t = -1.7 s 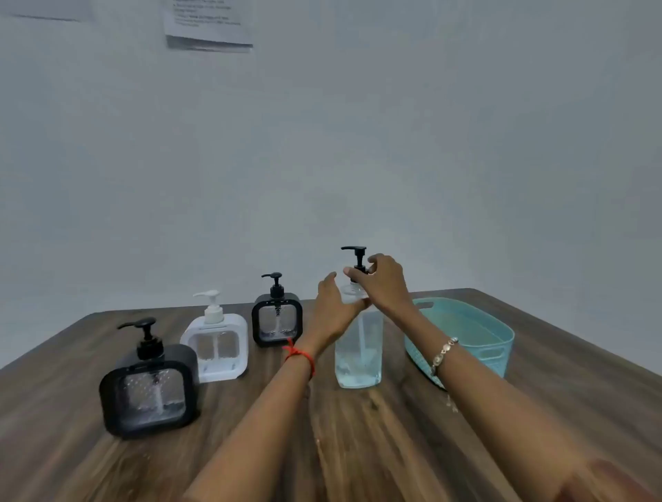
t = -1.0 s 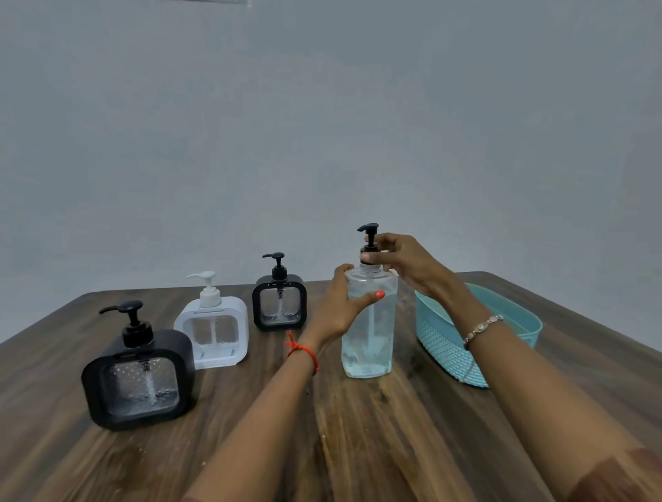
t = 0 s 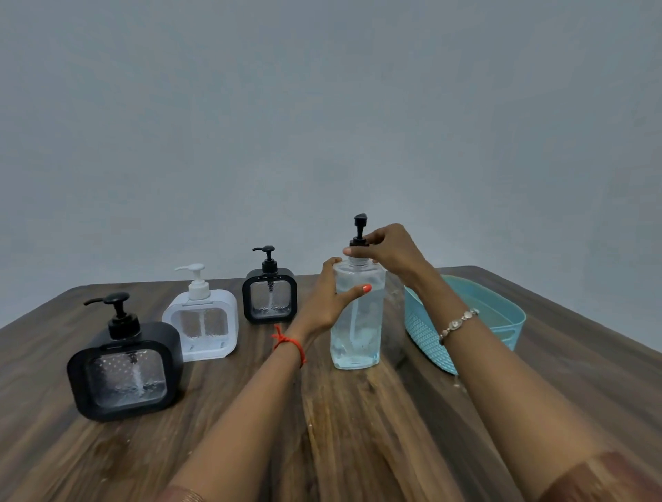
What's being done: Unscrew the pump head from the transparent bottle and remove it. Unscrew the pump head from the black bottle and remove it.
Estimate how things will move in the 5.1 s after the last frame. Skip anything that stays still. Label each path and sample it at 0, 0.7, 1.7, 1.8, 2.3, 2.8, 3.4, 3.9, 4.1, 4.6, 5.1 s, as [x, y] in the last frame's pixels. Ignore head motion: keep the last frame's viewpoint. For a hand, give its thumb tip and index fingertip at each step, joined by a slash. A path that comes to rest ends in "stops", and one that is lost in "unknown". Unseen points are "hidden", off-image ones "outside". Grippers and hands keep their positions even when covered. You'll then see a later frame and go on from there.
black pump head with long tube: [359, 242] [360, 242] [369, 216] [376, 200] [391, 169] [429, 127] [537, 239] [437, 377] [420, 397] [393, 390] [393, 390]
left hand: [370, 282]/[347, 257] [370, 285]/[337, 254] [374, 285]/[349, 269] [373, 285]/[348, 268] [370, 286]/[347, 267] [365, 286]/[345, 267] [369, 288]/[350, 267] [345, 308]/[308, 287] [343, 318]/[306, 296] [352, 317]/[321, 291] [351, 319]/[345, 295]
right hand: [344, 251]/[353, 250] [354, 256]/[350, 246] [349, 222]/[356, 218] [355, 203]/[363, 200] [372, 175]/[384, 183] [403, 128]/[410, 132] [492, 245]/[512, 224] [434, 380]/[410, 358] [425, 392]/[391, 379] [410, 328]/[401, 297] [371, 317]/[367, 293]

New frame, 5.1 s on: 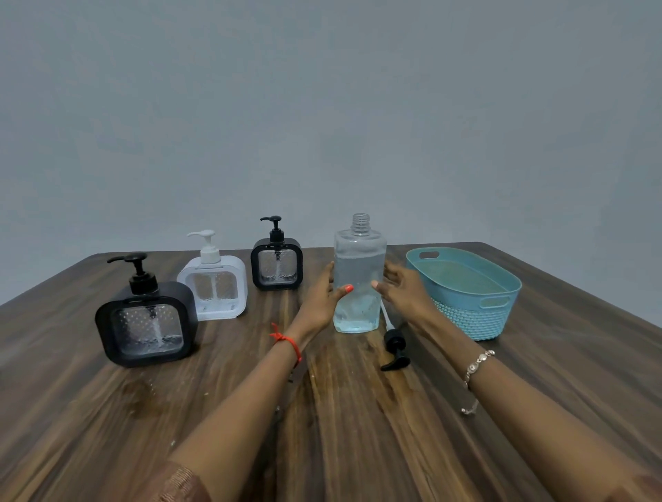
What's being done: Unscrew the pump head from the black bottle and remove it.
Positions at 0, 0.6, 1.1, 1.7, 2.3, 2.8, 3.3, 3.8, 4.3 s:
tall transparent bottle: [359, 282] [343, 301] [332, 304] stops
black square bottle with textured window: [147, 324] [147, 324] [147, 324] [169, 331] [237, 351] [251, 328] [218, 337] [225, 329] [225, 333]
black pump head with short tube: [143, 282] [143, 282] [143, 282] [153, 282] [226, 285] [257, 275] [218, 266] [218, 271] [253, 213]
left hand: [352, 283]/[347, 262] [334, 304]/[328, 277] [206, 286]/[178, 257] [160, 325]/[135, 302] [200, 341]/[231, 308] [246, 318]/[235, 289] [175, 331]/[210, 300] [210, 317]/[206, 296] [208, 318]/[204, 300]
right hand: [371, 282]/[369, 260] [357, 300]/[355, 278] [207, 284]/[212, 263] [124, 294]/[150, 299] [212, 307]/[197, 290] [224, 278]/[243, 267] [222, 280]/[224, 254] [223, 277]/[220, 262] [244, 225]/[245, 209]

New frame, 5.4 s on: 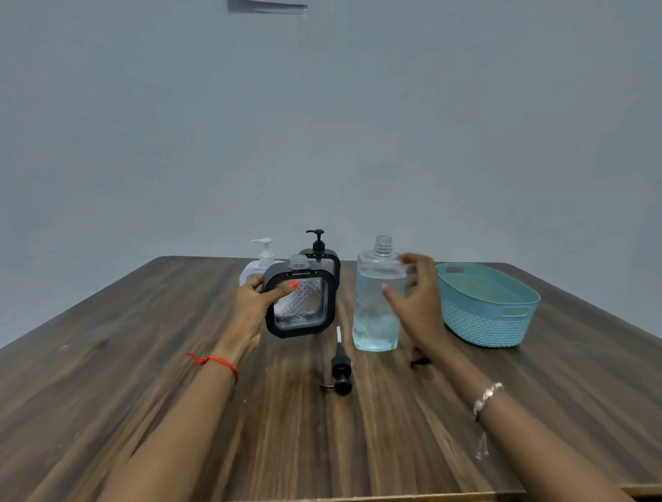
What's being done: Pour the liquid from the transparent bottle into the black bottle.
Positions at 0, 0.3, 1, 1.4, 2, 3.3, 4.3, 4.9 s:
tall transparent bottle: [379, 301] [379, 300] [380, 285] [386, 276] [392, 269] stops
black square bottle with textured window: [300, 300] [308, 292] [308, 279] [310, 276] [313, 277] [310, 286] [312, 290] [311, 292]
left hand: [294, 287]/[286, 276] [309, 278]/[295, 271] [318, 272]/[283, 263] [327, 269]/[290, 266] [335, 273]/[295, 269] [330, 279]/[292, 277] [331, 283]/[293, 281] [331, 285]/[290, 283]
right hand: [383, 286]/[396, 258] [367, 290]/[376, 264] [353, 276]/[379, 248] [356, 283]/[375, 240] [363, 281]/[373, 235] [364, 281]/[367, 235] stops

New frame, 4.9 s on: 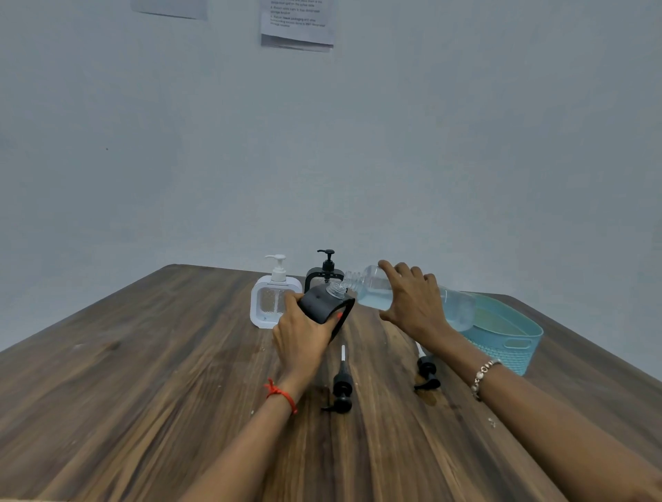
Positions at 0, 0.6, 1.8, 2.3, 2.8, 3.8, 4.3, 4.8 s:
tall transparent bottle: [405, 297] [404, 297] [403, 297] [400, 298] [398, 300] [395, 301] [383, 308] [386, 322]
black square bottle with textured window: [324, 312] [322, 313] [321, 316] [318, 318] [315, 321] [317, 326] [314, 324] [314, 330]
left hand: [344, 305]/[305, 301] [342, 307]/[304, 302] [339, 311]/[303, 307] [336, 311]/[298, 307] [332, 313]/[294, 310] [333, 317]/[295, 313] [326, 310]/[294, 299] [317, 319]/[296, 306]
right hand: [378, 307]/[379, 264] [375, 309]/[378, 265] [381, 313]/[377, 269] [378, 311]/[373, 267] [374, 310]/[370, 265] [367, 313]/[368, 264] [363, 295]/[382, 267] [380, 310]/[383, 287]

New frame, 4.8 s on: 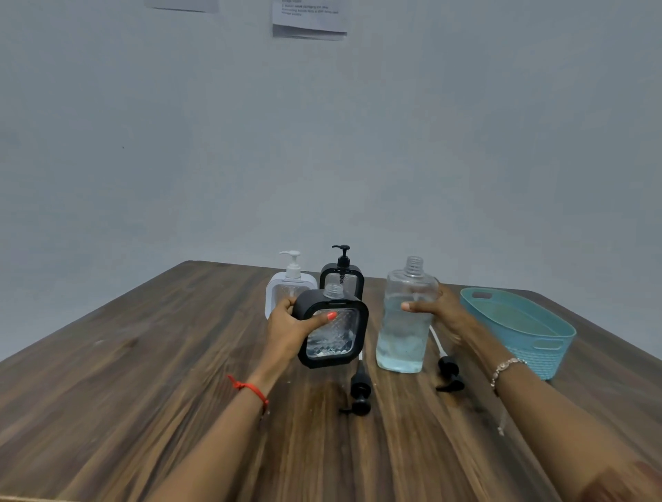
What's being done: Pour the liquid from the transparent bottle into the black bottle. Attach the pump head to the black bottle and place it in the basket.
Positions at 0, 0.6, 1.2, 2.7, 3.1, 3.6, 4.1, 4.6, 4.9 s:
black square bottle with textured window: [331, 328] [329, 322] [345, 326] [360, 313] [363, 314] [368, 317] [367, 316] [398, 315] [468, 315]
black pump head with short tube: [361, 386] [362, 397] [401, 212] [363, 261] [368, 261] [373, 263] [372, 265] [403, 263] [476, 261]
left hand: [333, 317]/[312, 303] [328, 310]/[311, 295] [344, 312]/[329, 296] [356, 293]/[343, 280] [360, 293]/[346, 280] [364, 298]/[351, 283] [366, 299]/[346, 284] [400, 294]/[378, 279] [478, 294]/[449, 277]
right hand: [399, 308]/[401, 283] [373, 392]/[337, 390] [399, 207]/[398, 199] [373, 266]/[367, 244] [356, 266]/[367, 270] [352, 270]/[367, 270] [355, 271]/[363, 266] [404, 286]/[405, 263] [496, 303]/[486, 273]

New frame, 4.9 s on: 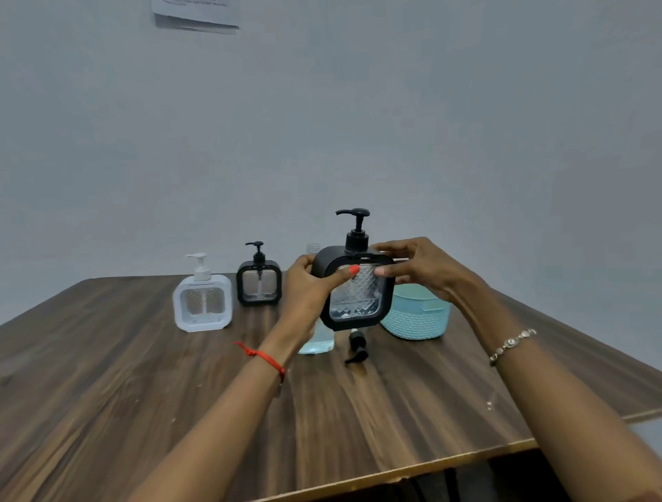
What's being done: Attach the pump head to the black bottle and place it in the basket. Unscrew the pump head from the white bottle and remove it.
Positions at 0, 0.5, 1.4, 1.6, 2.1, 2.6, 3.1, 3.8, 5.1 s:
black square bottle with textured window: [354, 289] [427, 262] [429, 289] [427, 293] [426, 295] [413, 293] stops
black pump head with short tube: [357, 240] [428, 224] [423, 267] [420, 273] stops
white square pump bottle: [203, 302] [203, 302] [203, 302] [203, 302] [203, 302] [203, 302] [203, 302] [206, 299] [234, 325]
left hand: [356, 269]/[335, 257] [420, 248]/[415, 239] [417, 284]/[411, 281] [414, 288]/[409, 292] [416, 285]/[410, 292] [360, 219]/[347, 183] [222, 255]/[206, 225] [203, 296]/[192, 289] [236, 313]/[232, 290]
right hand: [375, 275]/[369, 250] [447, 252]/[443, 231] [443, 284]/[442, 274] [442, 290]/[440, 281] [445, 286]/[439, 282] [367, 204]/[368, 204] [224, 241]/[233, 236] [206, 299]/[216, 283] [213, 289]/[238, 294]

